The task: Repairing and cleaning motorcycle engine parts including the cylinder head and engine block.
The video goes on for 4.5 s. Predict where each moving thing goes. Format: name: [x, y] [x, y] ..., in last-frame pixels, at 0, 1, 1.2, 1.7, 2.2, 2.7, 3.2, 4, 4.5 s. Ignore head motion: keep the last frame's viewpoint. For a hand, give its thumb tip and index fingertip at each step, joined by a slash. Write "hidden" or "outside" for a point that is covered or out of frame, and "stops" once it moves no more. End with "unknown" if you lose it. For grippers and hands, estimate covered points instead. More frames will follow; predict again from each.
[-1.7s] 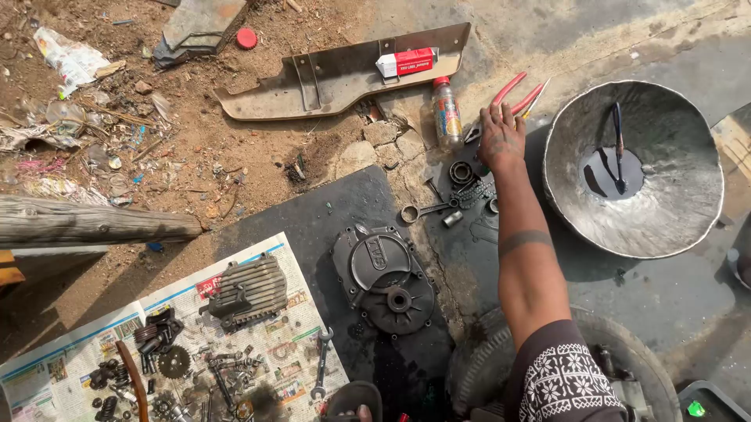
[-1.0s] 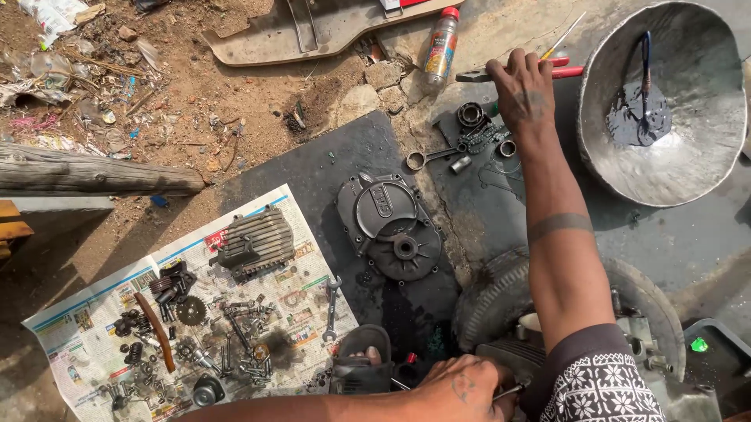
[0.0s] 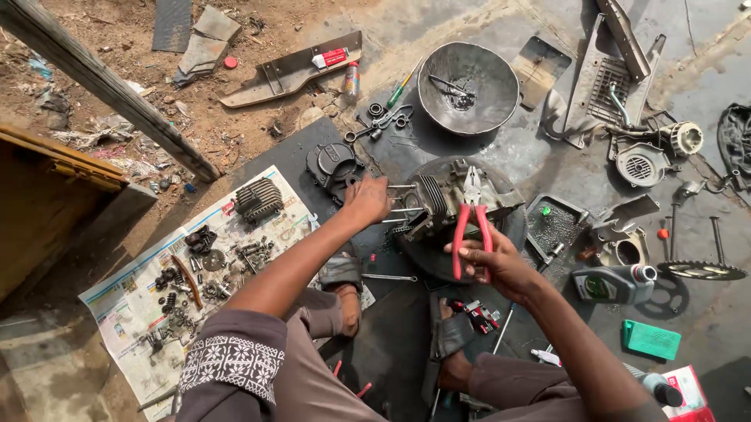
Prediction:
red-handled pliers: [472, 217] [402, 232] [400, 232] [402, 232] [403, 232] [399, 226] [404, 227] [404, 221] [413, 221]
left hand: [390, 202]/[382, 188] [410, 239]/[419, 248] [407, 237]/[418, 248] [405, 236]/[409, 250] [403, 234]/[404, 247] [407, 234]/[403, 232] [411, 233]/[402, 219] [415, 233]/[410, 223] [422, 234]/[397, 219]
right hand: [461, 253]/[459, 227] [419, 245]/[411, 244] [414, 242]/[407, 236] [410, 240]/[402, 231] [410, 243]/[413, 215] [413, 239]/[408, 216] [414, 234]/[410, 217] [414, 230]/[409, 213] [420, 226]/[412, 210]

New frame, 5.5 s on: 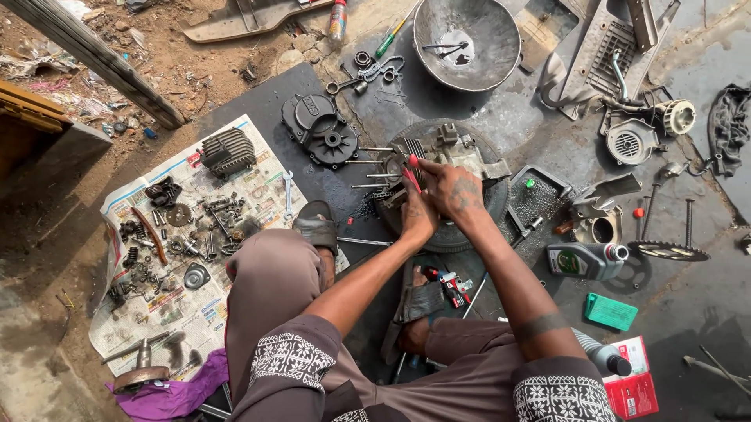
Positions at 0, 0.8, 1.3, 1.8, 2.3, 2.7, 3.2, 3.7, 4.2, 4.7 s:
red-handled pliers: [411, 171] [393, 178] [429, 183] [492, 194] [491, 196] [480, 199] [483, 198] [488, 195] [454, 209] [377, 231]
left hand: [429, 202]/[394, 178] [409, 197]/[381, 175] [395, 209]/[392, 196] [356, 186]/[351, 182] [369, 184]/[362, 168] [372, 187]/[368, 167] [376, 185]/[376, 167] [379, 175]/[382, 177] [379, 174]/[381, 178] [379, 229]/[349, 213]
right hand: [416, 179]/[412, 163] [411, 196]/[417, 198] [428, 206]/[416, 218] [485, 198]/[470, 208] [484, 206]/[467, 214] [475, 210]/[458, 216] [476, 208]/[462, 213] [478, 211]/[466, 215] [444, 221]/[435, 229] [375, 249]/[369, 245]

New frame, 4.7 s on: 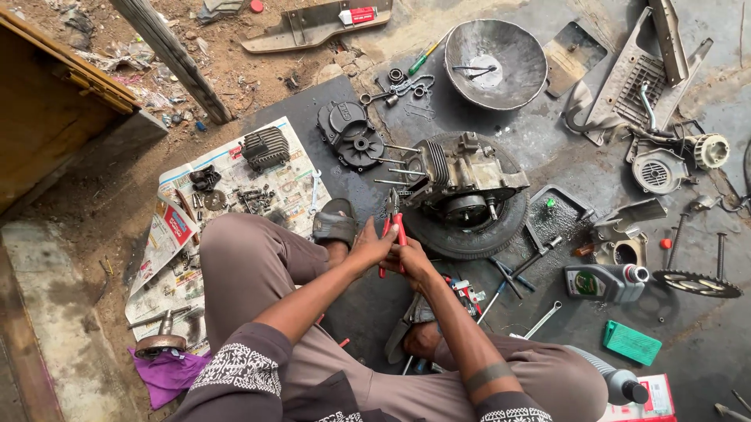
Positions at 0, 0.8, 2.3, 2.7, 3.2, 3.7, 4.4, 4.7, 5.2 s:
red-handled pliers: [393, 226] [388, 217] [386, 215] [403, 218] [403, 214] [385, 232] [382, 268] [382, 262] [381, 260]
left hand: [395, 224]/[368, 209] [398, 217]/[377, 211] [380, 206]/[365, 202] [392, 212]/[376, 197] [389, 208]/[376, 193] [385, 179]/[382, 169] [396, 177]/[400, 174] stops
right hand: [390, 242]/[384, 239] [389, 240]/[381, 235] [389, 240]/[390, 219] [391, 238]/[391, 219] [392, 239]/[394, 217] [386, 250]/[383, 225] [396, 281]/[385, 264] stops

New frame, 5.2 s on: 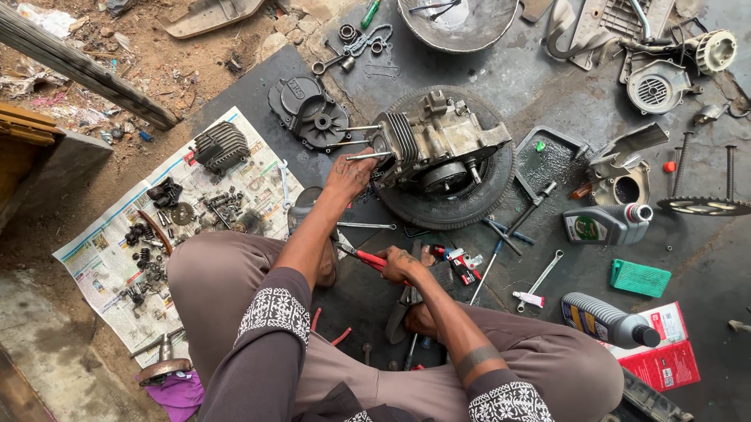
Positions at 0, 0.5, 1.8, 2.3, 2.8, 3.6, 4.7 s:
red-handled pliers: [370, 258] [384, 230] [394, 196] [397, 215] [380, 229] [378, 225] [372, 215]
left hand: [368, 165]/[374, 160] [361, 173]/[367, 163] [412, 294]/[421, 273] [409, 295]/[418, 274] [381, 299]/[373, 274] [392, 301]/[382, 279] [369, 203]/[372, 216]
right hand: [384, 275]/[375, 255] [399, 249]/[385, 224] [395, 204]/[390, 176] [395, 225]/[397, 194] [382, 247]/[388, 211] [382, 236]/[390, 210] [375, 225]/[371, 210]

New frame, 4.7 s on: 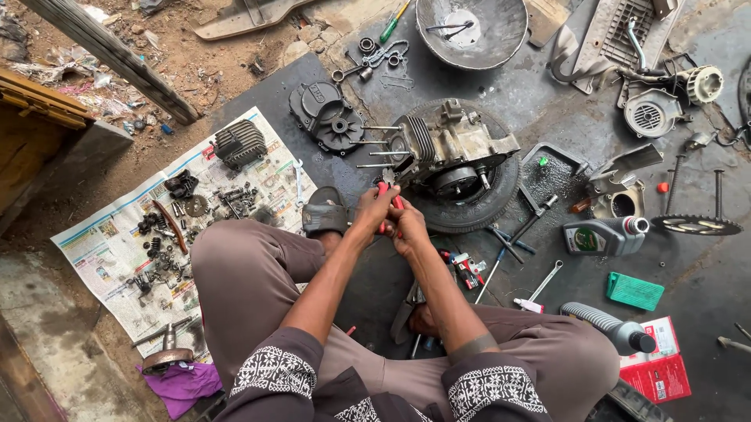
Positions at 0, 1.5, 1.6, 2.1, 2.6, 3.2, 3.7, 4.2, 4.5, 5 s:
left hand: [388, 184]/[388, 198] [400, 200]/[408, 202] [402, 203]/[410, 205] [398, 198]/[406, 206] [395, 195]/[405, 200] [398, 198]/[406, 198] [399, 196]/[399, 190] [390, 198]/[401, 194] [391, 195]/[395, 197] [388, 197]/[401, 199]
right hand: [390, 206]/[387, 193] [397, 212]/[396, 208] [395, 205]/[393, 207] [388, 198]/[389, 204] [394, 211]/[392, 203] [387, 212]/[386, 209] [376, 193]/[378, 204] [367, 192]/[370, 208] [374, 195]/[374, 203] [393, 215]/[395, 195]

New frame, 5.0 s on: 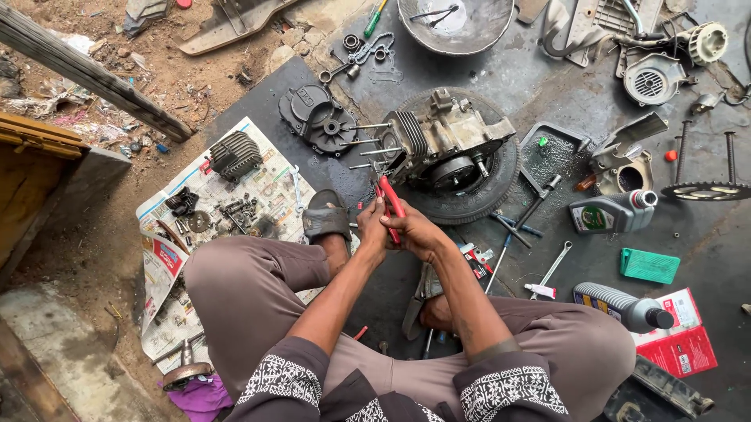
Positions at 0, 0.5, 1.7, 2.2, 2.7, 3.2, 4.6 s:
red-handled pliers: [387, 197] [381, 196] [393, 190] [394, 190] [393, 187] [397, 185] [388, 167]
left hand: [380, 198]/[393, 198] [382, 192]/[387, 200] [400, 185]/[378, 180] [404, 184]/[381, 181] [400, 182]/[379, 184] [403, 183]/[387, 181] [394, 176]/[375, 160]
right hand: [384, 217]/[385, 196] [387, 219]/[386, 203] [394, 215]/[391, 195] [399, 217]/[393, 194] [397, 217]/[393, 190] [403, 215]/[398, 193] [402, 179]/[395, 174]

